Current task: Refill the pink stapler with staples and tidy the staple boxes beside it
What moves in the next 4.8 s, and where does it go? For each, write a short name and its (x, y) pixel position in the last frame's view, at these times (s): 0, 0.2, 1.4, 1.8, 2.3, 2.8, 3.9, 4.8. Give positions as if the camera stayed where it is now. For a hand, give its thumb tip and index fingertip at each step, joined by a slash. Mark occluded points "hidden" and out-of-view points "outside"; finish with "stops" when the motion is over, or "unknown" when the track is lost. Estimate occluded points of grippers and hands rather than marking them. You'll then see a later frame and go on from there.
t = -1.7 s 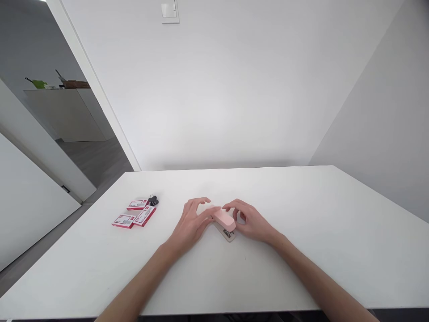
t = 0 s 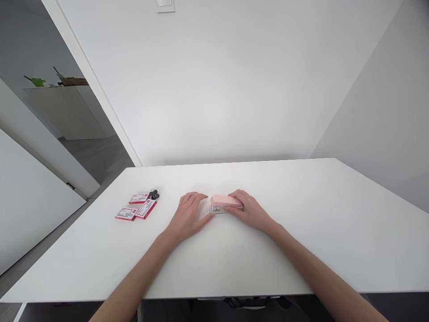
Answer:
pink stapler: (225, 203) (226, 199) (229, 200) (228, 199) (227, 198) (225, 204) (224, 205) (218, 209)
red and white staple box: (146, 208) (146, 208) (205, 206) (207, 198) (195, 192) (200, 198) stops
left hand: (212, 214)/(209, 200) (197, 201)/(193, 191) (206, 213)/(203, 202) (209, 204)/(206, 194) (198, 194)/(194, 189) (203, 204)/(205, 195) (223, 217)/(218, 218) (226, 218)/(216, 219)
right hand: (228, 206)/(228, 203) (230, 204)/(230, 200) (236, 197)/(233, 193) (231, 202)/(228, 194) (229, 201)/(228, 193) (226, 207)/(224, 201) (224, 201)/(219, 202) (221, 214)/(218, 205)

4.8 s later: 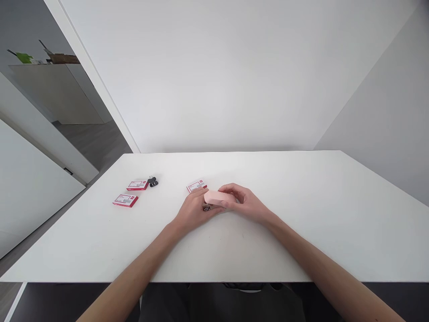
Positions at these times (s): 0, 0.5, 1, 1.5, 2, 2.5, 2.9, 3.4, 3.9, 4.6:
pink stapler: (218, 199) (222, 198) (226, 194) (228, 196) (231, 199) stops
red and white staple box: (196, 186) (196, 186) (196, 186) (196, 186) (196, 186) (200, 188) (197, 187) (192, 203) (228, 245) (230, 246)
left hand: (225, 207)/(215, 208) (215, 199)/(215, 205) (220, 203)/(217, 211) (222, 204)/(219, 204) (222, 205)/(220, 202) (200, 185)/(203, 187) (198, 189)/(193, 185) (194, 209)/(187, 198) (228, 253)/(223, 234) (231, 255)/(227, 235)
right hand: (221, 203)/(218, 194) (226, 197)/(222, 194) (230, 189)/(222, 186) (230, 194)/(223, 189) (230, 197)/(229, 194) (233, 194)/(226, 184) (259, 168)/(237, 173) (267, 185)/(266, 187) (251, 245)/(244, 241) (246, 250)/(236, 242)

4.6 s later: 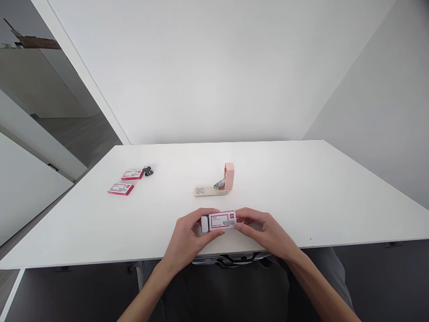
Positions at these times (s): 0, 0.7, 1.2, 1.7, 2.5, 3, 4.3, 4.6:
red and white staple box: (222, 220) (230, 211) (227, 214) (227, 215) (234, 208) (235, 213) (229, 232) (194, 209)
left hand: (223, 229)/(219, 214) (210, 217)/(210, 205) (212, 219)/(214, 217) (210, 219)/(212, 220) (209, 218)/(210, 221) (211, 217)/(211, 208) (228, 246)/(222, 241) (188, 215)/(186, 224)
right hand: (236, 223)/(227, 219) (242, 212)/(238, 213) (239, 217)/(238, 218) (239, 219)/(236, 221) (245, 211)/(243, 212) (247, 213)/(244, 214) (241, 227)/(230, 215) (244, 220)/(238, 198)

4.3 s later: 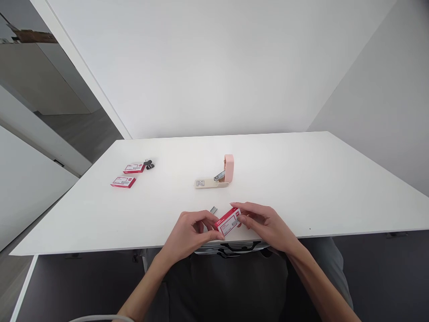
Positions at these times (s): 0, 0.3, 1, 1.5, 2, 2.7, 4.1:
red and white staple box: (228, 222) (193, 200) (135, 188) stops
strip of metal staples: (213, 210) (213, 210) (213, 210) (211, 208) (205, 192) (213, 176) (222, 173)
left hand: (227, 234)/(221, 230) (187, 206)/(186, 214) (158, 202)/(156, 196) (215, 207)/(213, 207) (207, 195)/(210, 192) (214, 176)/(216, 175) (220, 177)/(221, 174)
right hand: (239, 216)/(229, 206) (242, 210)/(237, 189) (241, 210)/(234, 198) (241, 209)/(235, 200) (241, 208)/(235, 200) (240, 208)/(233, 202) (241, 208)/(233, 204)

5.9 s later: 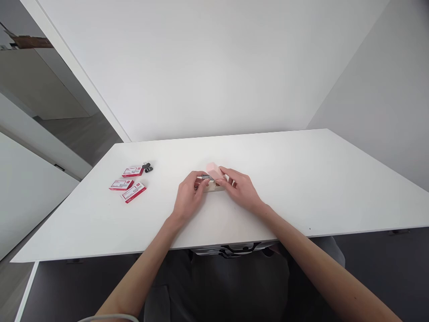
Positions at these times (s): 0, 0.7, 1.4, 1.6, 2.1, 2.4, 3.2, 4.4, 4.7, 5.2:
red and white staple box: (133, 192) (133, 192) (133, 192) (133, 192) (139, 193) (177, 195) (211, 201) stops
red and white staple box: (121, 184) (121, 184) (121, 184) (121, 184) (121, 184) (121, 184) (121, 184) (206, 190) stops
left hand: (207, 180)/(208, 176) (203, 181)/(200, 162) (189, 191)/(209, 172) (189, 192)/(204, 172) (147, 206)/(141, 194) (176, 210)/(177, 195) (171, 194)/(171, 183) (208, 204)/(202, 174) (169, 178)/(159, 164) (140, 172)/(120, 168)
right hand: (218, 178)/(215, 175) (217, 181)/(214, 173) (216, 183)/(213, 175) (216, 184)/(214, 176) (221, 181)/(222, 179) stops

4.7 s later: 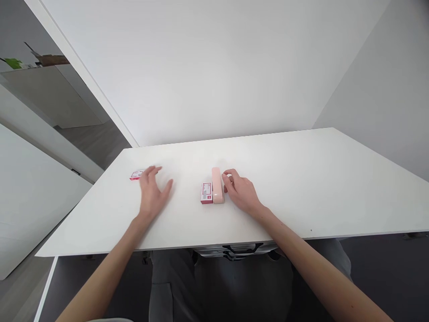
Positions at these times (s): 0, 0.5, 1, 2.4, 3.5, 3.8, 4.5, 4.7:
red and white staple box: (137, 174) (136, 174) (191, 179) (207, 190) stops
black binder clips: (152, 171) (152, 171) (152, 171) (158, 168) (204, 174) (207, 177) stops
left hand: (172, 181)/(162, 167) (146, 175)/(129, 171) (189, 191)/(180, 163) (163, 169)/(164, 166) (205, 180)/(207, 168) (197, 180)/(208, 167) (160, 175)/(162, 172) (143, 172)/(147, 171)
right hand: (225, 177)/(223, 179) (225, 176)/(223, 179) (226, 175)/(224, 179) (225, 175)/(223, 179) (225, 174)/(223, 177) (225, 174)/(224, 177) (212, 197)/(205, 194) (166, 221)/(164, 205)

